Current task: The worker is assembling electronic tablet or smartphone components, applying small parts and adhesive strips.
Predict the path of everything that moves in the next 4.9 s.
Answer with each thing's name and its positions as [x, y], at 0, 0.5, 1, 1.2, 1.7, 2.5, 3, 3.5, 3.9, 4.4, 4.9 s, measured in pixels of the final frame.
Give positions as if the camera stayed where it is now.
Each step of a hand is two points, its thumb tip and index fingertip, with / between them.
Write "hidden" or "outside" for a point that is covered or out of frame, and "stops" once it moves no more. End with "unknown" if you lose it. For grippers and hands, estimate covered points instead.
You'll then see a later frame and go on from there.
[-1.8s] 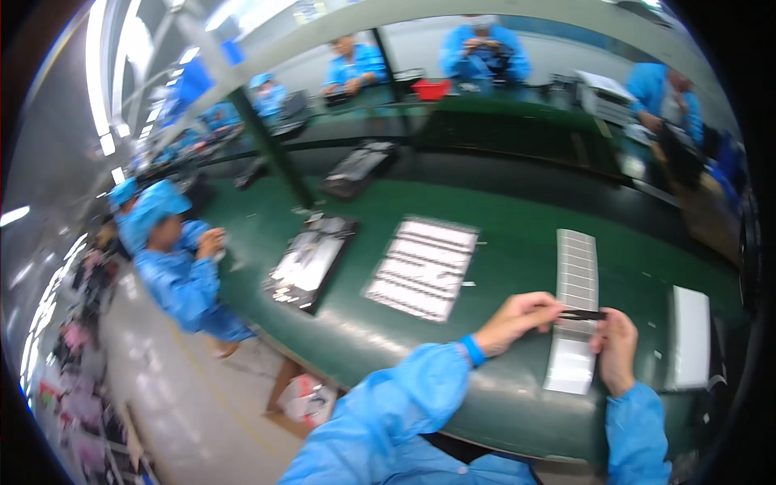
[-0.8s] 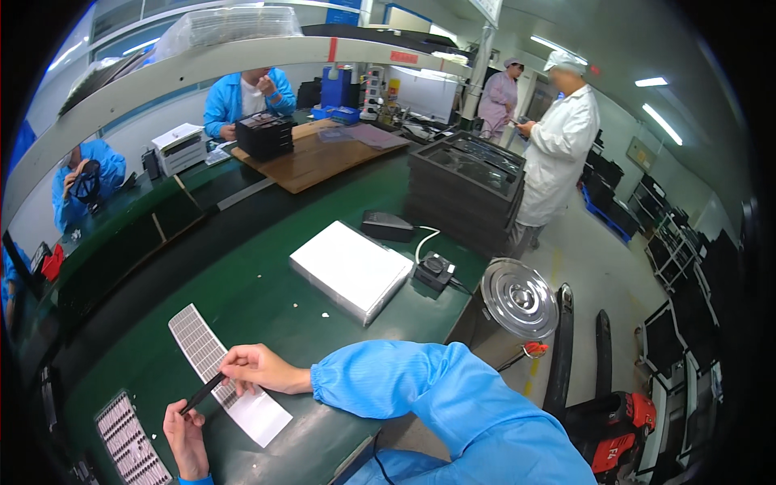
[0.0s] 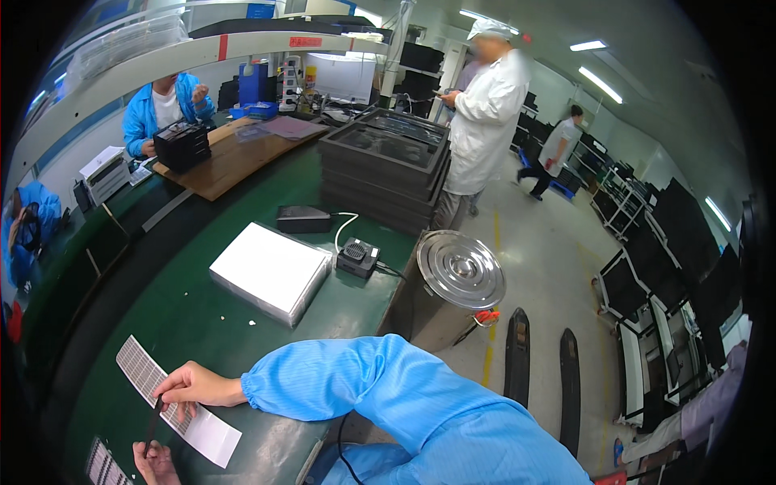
black tweezers: [155, 418] [164, 420] [165, 412] [169, 418] [167, 419] [177, 413] [173, 421] [179, 420] [179, 407] [182, 397] [180, 395]
left hand: [139, 458]/[137, 437] [148, 464]/[145, 433] [145, 451]/[149, 432] [144, 451]/[148, 432] [138, 447]/[152, 425] [149, 439]/[164, 424] [145, 437]/[156, 418] [151, 439]/[168, 418] [158, 429]/[169, 409] [161, 426]/[167, 403] [160, 424]/[167, 403]
right hand: [167, 397]/[157, 394] [166, 395]/[175, 404] [166, 389]/[180, 402] [167, 391]/[189, 405] [169, 398]/[194, 412] [185, 392]/[198, 406] [194, 403]/[192, 405] [197, 407]/[192, 401] [196, 392]/[189, 384] [194, 367]/[192, 368] [195, 371]/[196, 367]

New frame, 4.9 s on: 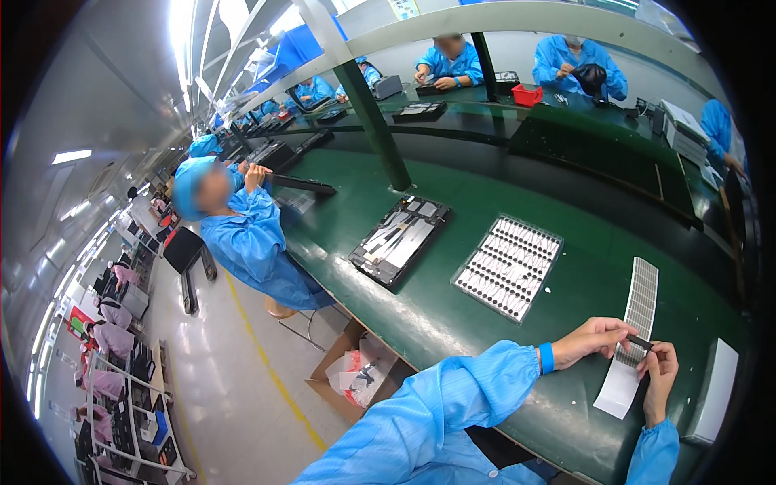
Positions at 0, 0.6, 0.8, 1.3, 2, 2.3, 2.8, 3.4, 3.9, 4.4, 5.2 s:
left hand: [625, 332]/[635, 332] [621, 328]/[634, 326] [621, 326]/[634, 326] [620, 319]/[633, 329] [617, 315]/[629, 324] [617, 317]/[628, 324] [618, 319]/[628, 325] [617, 321]/[629, 320] [621, 351]/[635, 344] [622, 342]/[634, 343] [617, 327]/[632, 339]
right hand: [652, 350]/[653, 348] [652, 350]/[649, 350] [651, 352]/[649, 352] [647, 353]/[648, 353] [649, 351]/[648, 345] [652, 350]/[650, 345] [648, 351]/[646, 348] [655, 347]/[645, 343] [654, 349]/[640, 363] [661, 352]/[643, 374] [647, 369]/[633, 389]

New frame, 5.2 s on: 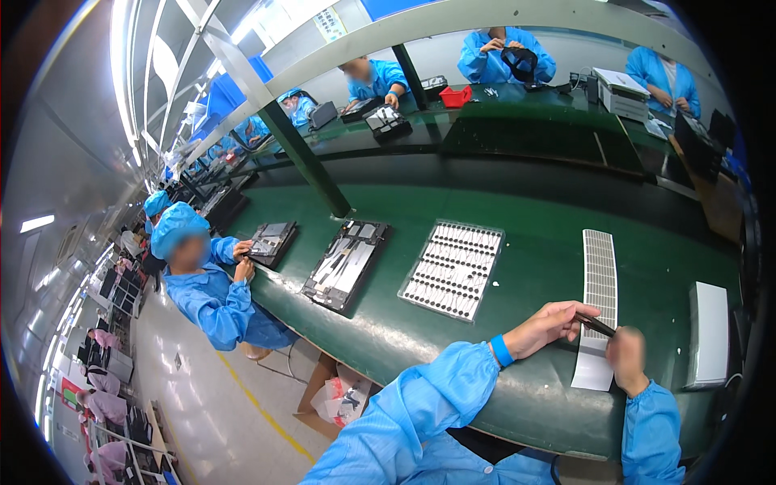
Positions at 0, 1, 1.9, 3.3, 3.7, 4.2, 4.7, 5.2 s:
left hand: [574, 305]/[597, 311] [584, 328]/[599, 319] [577, 314]/[598, 314] [574, 302]/[591, 310] [578, 315]/[593, 313] [577, 307]/[588, 308] [582, 330]/[592, 320] [580, 311]/[590, 312]
right hand: [621, 336]/[613, 357] [632, 311]/[619, 310] [620, 328]/[605, 327] [623, 319]/[604, 331] [622, 320]/[603, 331] [627, 311]/[610, 316] [624, 314]/[608, 334] [632, 317]/[617, 311]

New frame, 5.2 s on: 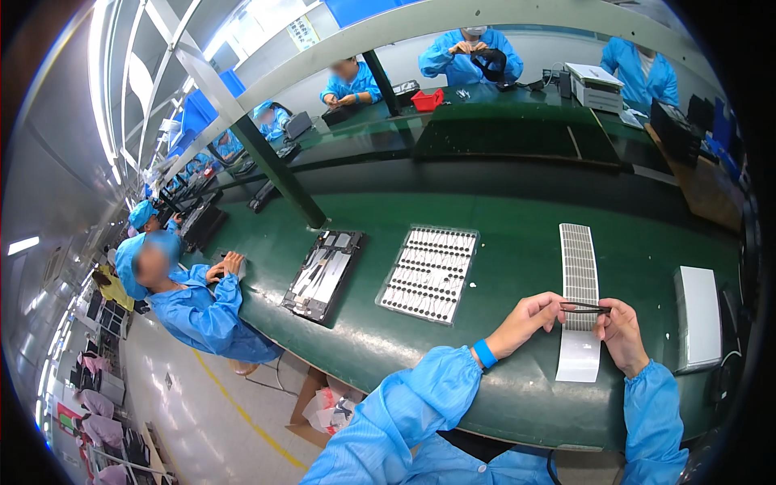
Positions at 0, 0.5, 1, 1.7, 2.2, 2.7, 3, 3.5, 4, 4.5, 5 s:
black tweezers: [584, 308] [584, 310] [586, 313] [584, 307] [581, 314] [584, 322] [583, 326] [578, 335] [579, 326] [575, 317] [575, 312]
left hand: [560, 306]/[571, 306] [557, 303]/[572, 307] [563, 312]/[576, 309] [559, 307]/[571, 304] [560, 310]/[574, 309] [563, 325]/[576, 305] [565, 335]/[579, 310] [564, 354]/[587, 312] [567, 342]/[585, 311] [562, 316]/[578, 307] [553, 294]/[572, 304]
right hand: [615, 308]/[600, 303] [611, 310]/[598, 301] [612, 303]/[595, 312] [602, 308]/[596, 300] [601, 310]/[591, 312] [609, 309]/[595, 327] [607, 310]/[594, 329] [600, 314]/[591, 323] [594, 321]/[590, 316] [590, 326]/[590, 317] [588, 330]/[590, 316]

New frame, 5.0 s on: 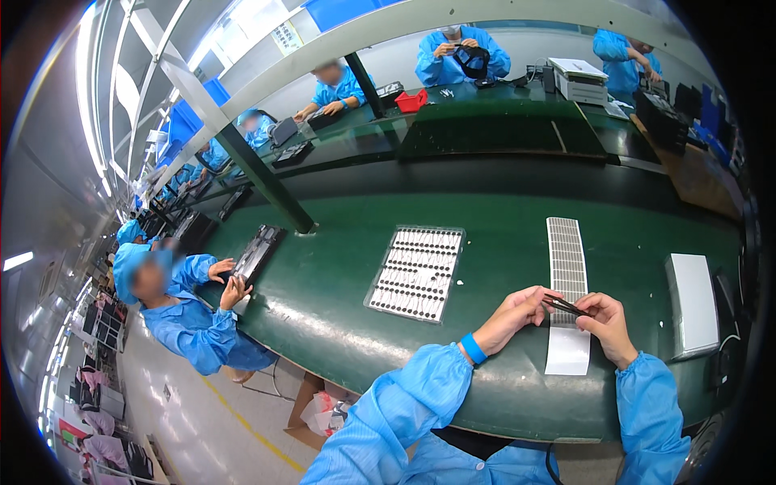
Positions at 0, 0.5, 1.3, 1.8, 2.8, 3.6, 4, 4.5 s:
black tweezers: [564, 306] [562, 305] [571, 298] [579, 303] [580, 304] [578, 305] [578, 304] [566, 301]
left hand: [541, 288]/[561, 297] [535, 282]/[559, 295] [546, 296]/[558, 295] [553, 305]/[552, 317] [553, 315]/[546, 319] [555, 317]/[548, 322] [556, 316]/[549, 321] [548, 301]/[549, 291]
right hand: [579, 323]/[580, 308] [579, 321]/[580, 307] [597, 294]/[591, 284] [596, 298]/[590, 287] [597, 296]/[596, 285] [594, 299]/[597, 283] [596, 297]/[600, 279] [580, 314]/[585, 292]

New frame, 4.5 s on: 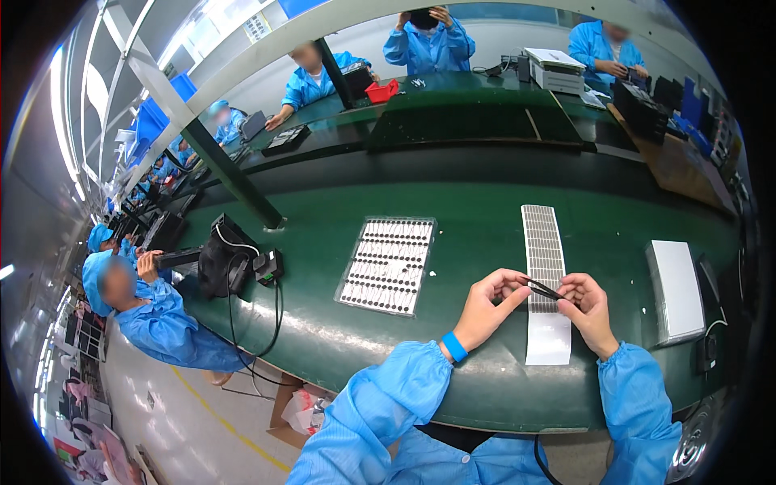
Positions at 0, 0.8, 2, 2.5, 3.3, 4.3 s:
black tweezers: [544, 290] [547, 309] [533, 299] [539, 286] [536, 293] [532, 291]
left hand: [527, 290]/[527, 280] [537, 310]/[535, 307] [525, 295]/[526, 295] [529, 308]/[536, 288] [528, 309]/[545, 285] [527, 303]/[539, 275]
right hand: [561, 302]/[564, 280] [552, 316]/[555, 293] [554, 317]/[543, 303] [547, 329]/[540, 296] [544, 332]/[536, 298] [545, 330]/[541, 290]

